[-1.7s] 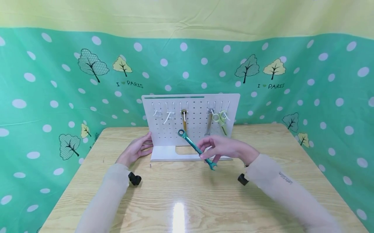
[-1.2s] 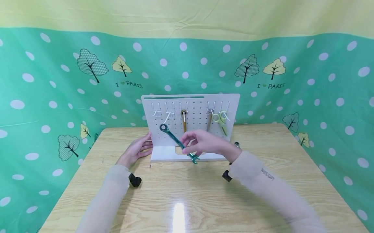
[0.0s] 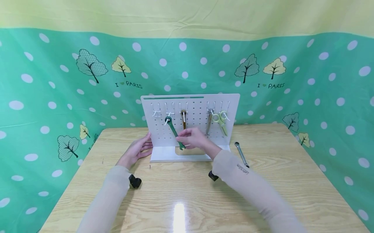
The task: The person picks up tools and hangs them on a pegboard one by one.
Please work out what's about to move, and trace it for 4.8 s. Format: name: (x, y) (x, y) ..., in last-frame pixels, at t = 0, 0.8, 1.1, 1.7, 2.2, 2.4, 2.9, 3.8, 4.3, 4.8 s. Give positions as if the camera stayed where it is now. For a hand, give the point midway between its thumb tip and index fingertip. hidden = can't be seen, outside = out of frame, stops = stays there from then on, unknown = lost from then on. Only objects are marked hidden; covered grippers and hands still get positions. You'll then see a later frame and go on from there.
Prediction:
green combination wrench: (175, 133) (175, 129) (173, 129) (173, 127) stops
right hand: (174, 138) (173, 134) (173, 139) (174, 140) (194, 139) (211, 139) (244, 145) (241, 153) stops

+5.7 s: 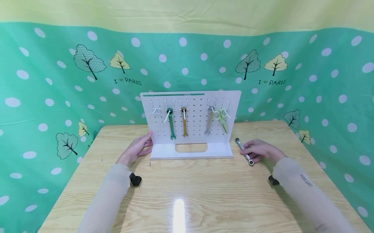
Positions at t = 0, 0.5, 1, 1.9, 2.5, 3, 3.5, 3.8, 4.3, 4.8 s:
silver double-ring wrench: (244, 151) (240, 150) (226, 150) (194, 145) (173, 140) (163, 130) (160, 128) (161, 125) (160, 123) (159, 122)
right hand: (240, 152) (237, 151) (224, 151) (191, 147) (169, 142) (160, 133) (158, 129) (157, 127) (159, 131) (158, 130)

